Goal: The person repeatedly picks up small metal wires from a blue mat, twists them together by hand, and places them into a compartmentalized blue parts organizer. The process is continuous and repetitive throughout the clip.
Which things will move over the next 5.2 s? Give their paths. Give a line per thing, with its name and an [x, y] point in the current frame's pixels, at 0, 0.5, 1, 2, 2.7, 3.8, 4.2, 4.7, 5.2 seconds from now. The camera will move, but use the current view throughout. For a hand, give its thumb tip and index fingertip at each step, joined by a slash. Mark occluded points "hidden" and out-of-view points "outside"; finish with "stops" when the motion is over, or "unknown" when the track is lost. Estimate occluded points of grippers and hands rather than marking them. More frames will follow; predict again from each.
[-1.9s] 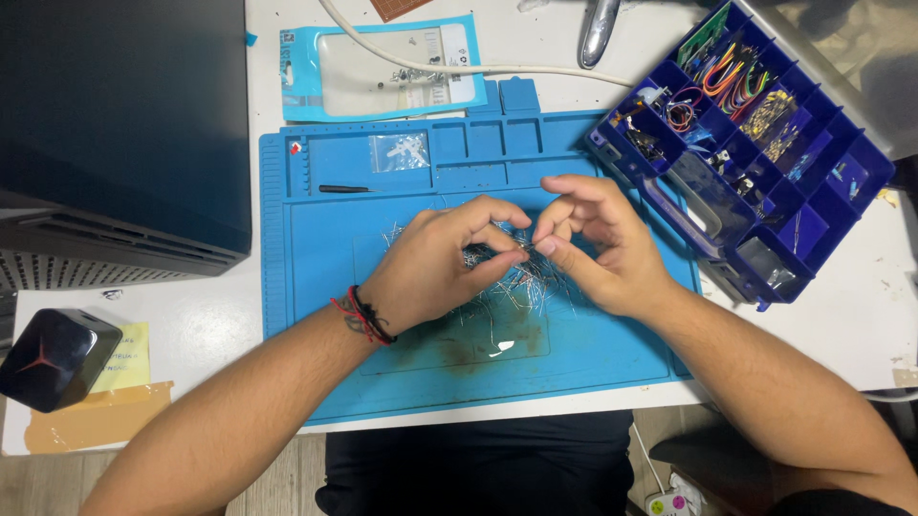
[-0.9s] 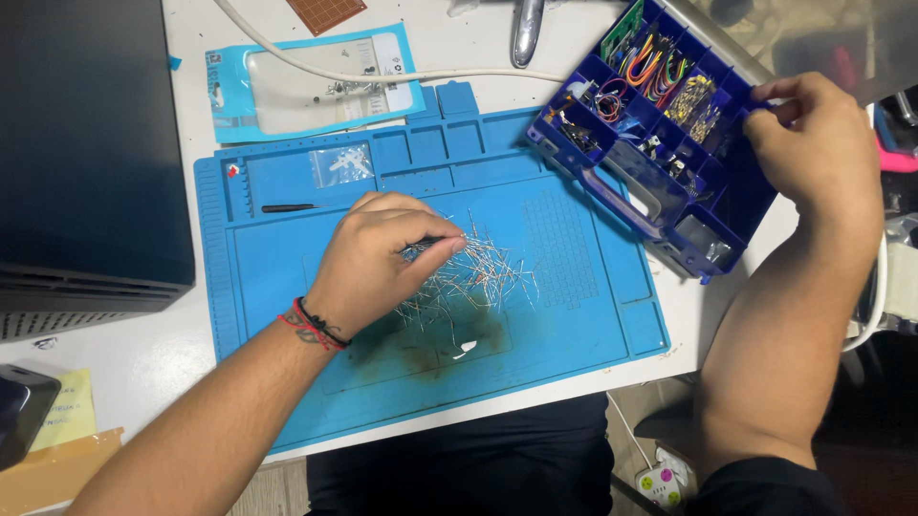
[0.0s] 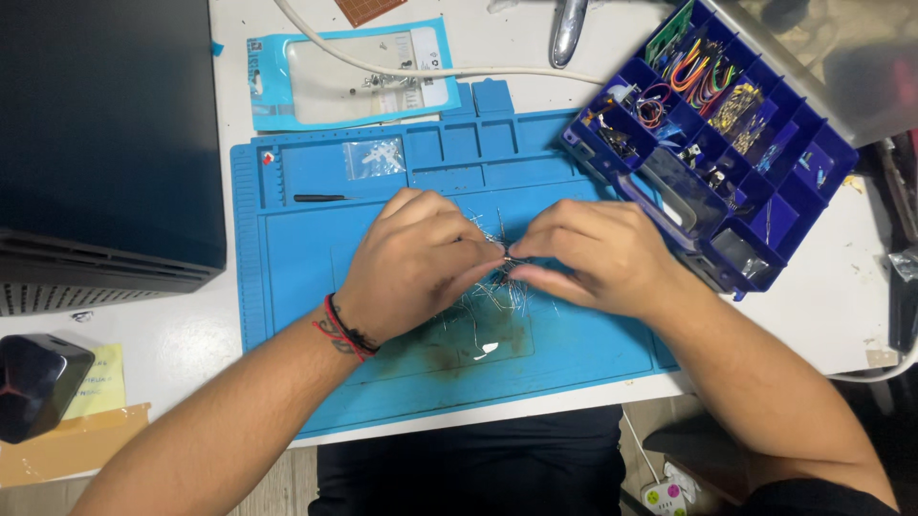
pile of thin silver wires: [488, 275] [488, 275] [488, 275] [488, 275] [488, 275] [488, 275] [443, 267] [454, 269] [445, 263]
short silver wire piece: [508, 258] [506, 256] [506, 249] [780, 117] hidden hidden hidden hidden hidden
left hand: [503, 260]/[497, 253] [503, 257]/[497, 256] [501, 251]/[495, 251] [490, 241]/[487, 223] [436, 232]/[480, 213] [362, 205]/[375, 195] [396, 238]/[382, 254] [427, 272]/[429, 238] [393, 254]/[406, 213]
right hand: [512, 274]/[518, 250] [516, 258]/[515, 252] [524, 246]/[516, 242] [817, 94]/[824, 99] [824, 83]/[872, 19] [497, 234]/[499, 214] [479, 287]/[460, 222] [490, 255]/[469, 228] [475, 293]/[468, 249]

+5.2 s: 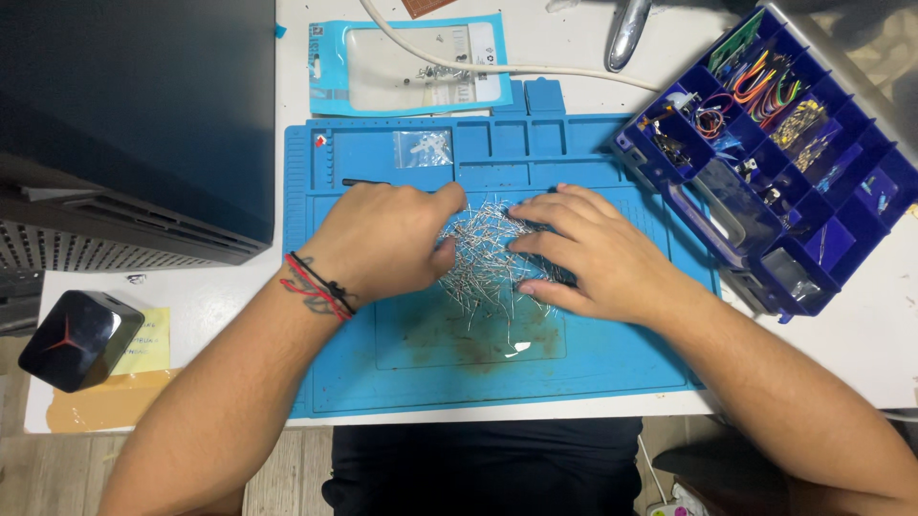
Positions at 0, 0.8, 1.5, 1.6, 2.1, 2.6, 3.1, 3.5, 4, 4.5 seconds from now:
pile of thin silver wires: [491, 258] [481, 254] [491, 262] [492, 264] [500, 265] [510, 269] stops
short silver wire piece: hidden hidden hidden hidden hidden [510, 239] [522, 232] [532, 229] stops
left hand: [438, 246]/[453, 206] [457, 264]/[471, 214] [466, 234]/[467, 243] [468, 231]/[472, 239] [478, 221]/[468, 237] [490, 244]/[494, 236] [510, 231]/[506, 235] [521, 229]/[527, 230] [524, 229]/[525, 228] [524, 232]/[533, 228]
right hand: [515, 291]/[511, 247] [490, 281]/[490, 247] [499, 275]/[501, 256] [497, 271]/[504, 261] [508, 255]/[513, 253] [512, 244]/[519, 228] [520, 232]/[528, 227] [529, 227]/[536, 226] [530, 234]/[532, 232] [533, 235]/[534, 233]

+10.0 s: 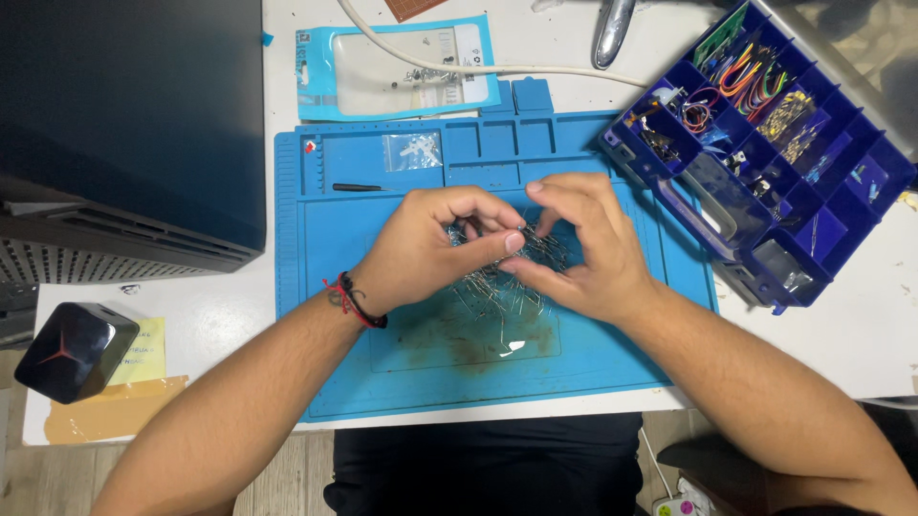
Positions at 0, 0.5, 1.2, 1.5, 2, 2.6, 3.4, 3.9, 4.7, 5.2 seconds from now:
left hand: [514, 242]/[521, 225] [512, 239]/[521, 224] [512, 234]/[520, 226] [515, 246]/[525, 226] [512, 245]/[523, 226] [514, 242]/[525, 225] [503, 220]/[504, 224] [502, 218]/[503, 222] [431, 223]/[414, 225] [377, 251]/[383, 250]
right hand: [504, 256]/[531, 186] [501, 253]/[527, 187] [500, 260]/[527, 189] [500, 260]/[527, 189] [500, 259]/[525, 188] [499, 259]/[527, 189] [847, 165]/[909, 119] [822, 179]/[869, 126] [708, 201]/[796, 221] [545, 236]/[601, 263]

